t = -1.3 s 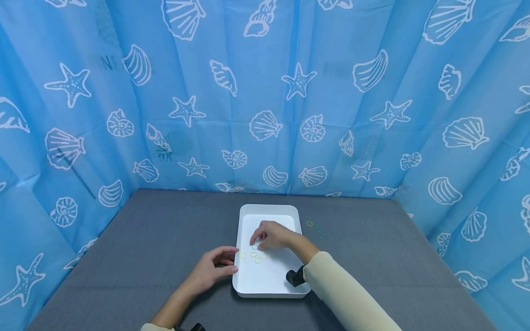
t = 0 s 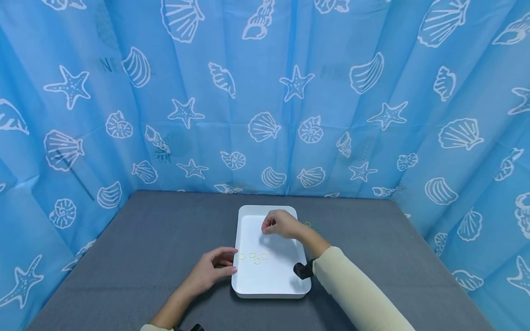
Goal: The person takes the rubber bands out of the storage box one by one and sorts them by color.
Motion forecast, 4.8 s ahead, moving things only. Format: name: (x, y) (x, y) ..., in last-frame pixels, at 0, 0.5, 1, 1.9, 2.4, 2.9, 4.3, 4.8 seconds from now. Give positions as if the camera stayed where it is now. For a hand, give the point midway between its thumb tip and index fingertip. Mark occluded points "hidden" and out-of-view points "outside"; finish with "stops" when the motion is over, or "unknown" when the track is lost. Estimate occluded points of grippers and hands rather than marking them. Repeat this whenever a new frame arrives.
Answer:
green rubber band: (264, 234) (279, 227) (302, 229) (322, 241) (322, 243) (323, 242) hidden hidden
right hand: (269, 232) (283, 225) (307, 225) (327, 240) (328, 240) (328, 238) (285, 225) (270, 241)

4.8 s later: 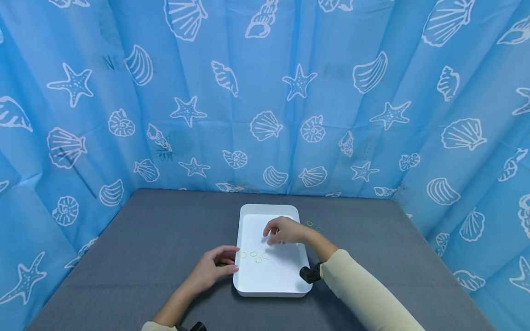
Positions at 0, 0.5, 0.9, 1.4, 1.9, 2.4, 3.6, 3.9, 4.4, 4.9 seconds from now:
yellow rubber band: (265, 255) (265, 255) (265, 255) (267, 257) (268, 259) (268, 258) (300, 224) (307, 225) (311, 228) (311, 227)
right hand: (271, 240) (268, 253) (271, 256) (271, 255) (273, 259) (274, 258) (305, 221) (313, 223) (318, 226) (318, 228)

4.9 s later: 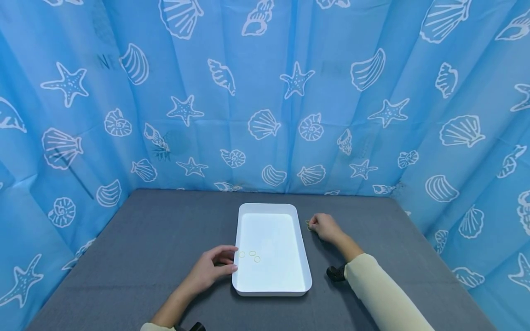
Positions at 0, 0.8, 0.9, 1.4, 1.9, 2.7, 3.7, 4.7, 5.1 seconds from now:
yellow rubber band: (253, 253) (253, 253) (253, 253) (253, 253) (253, 253) (253, 253) (253, 253) (255, 252) (262, 241)
right hand: (316, 227) (318, 225) (318, 223) (321, 217) (302, 211) (267, 231) (257, 252) (261, 249) (267, 238)

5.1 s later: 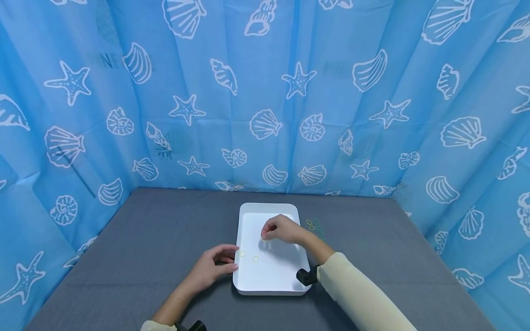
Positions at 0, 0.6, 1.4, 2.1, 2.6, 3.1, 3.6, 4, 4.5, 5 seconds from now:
yellow rubber band: (263, 240) (285, 229) (308, 232) (313, 234) stops
right hand: (268, 238) (290, 226) (313, 229) (318, 232) (318, 231) (320, 220) (305, 215) (286, 221) (268, 235) (259, 254)

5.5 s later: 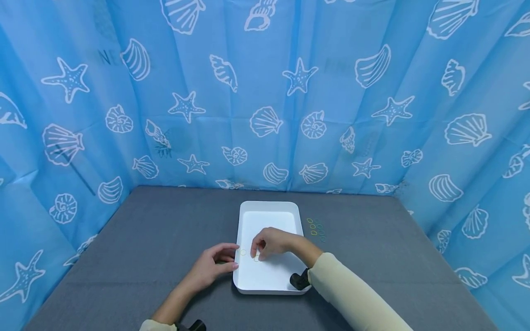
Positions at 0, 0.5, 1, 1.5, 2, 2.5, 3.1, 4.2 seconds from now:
yellow rubber band: (256, 258) (259, 256) (268, 243) (284, 230) (304, 233) (310, 237) (316, 239) (317, 239)
right hand: (261, 258) (265, 255) (271, 240) (288, 227) (309, 228) (316, 235) (321, 238) (324, 238)

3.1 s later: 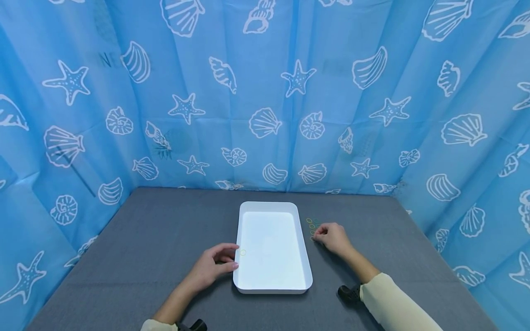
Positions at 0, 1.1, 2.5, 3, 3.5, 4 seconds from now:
right hand: (321, 237) (323, 237) (300, 214) (281, 217) (267, 223) (256, 231)

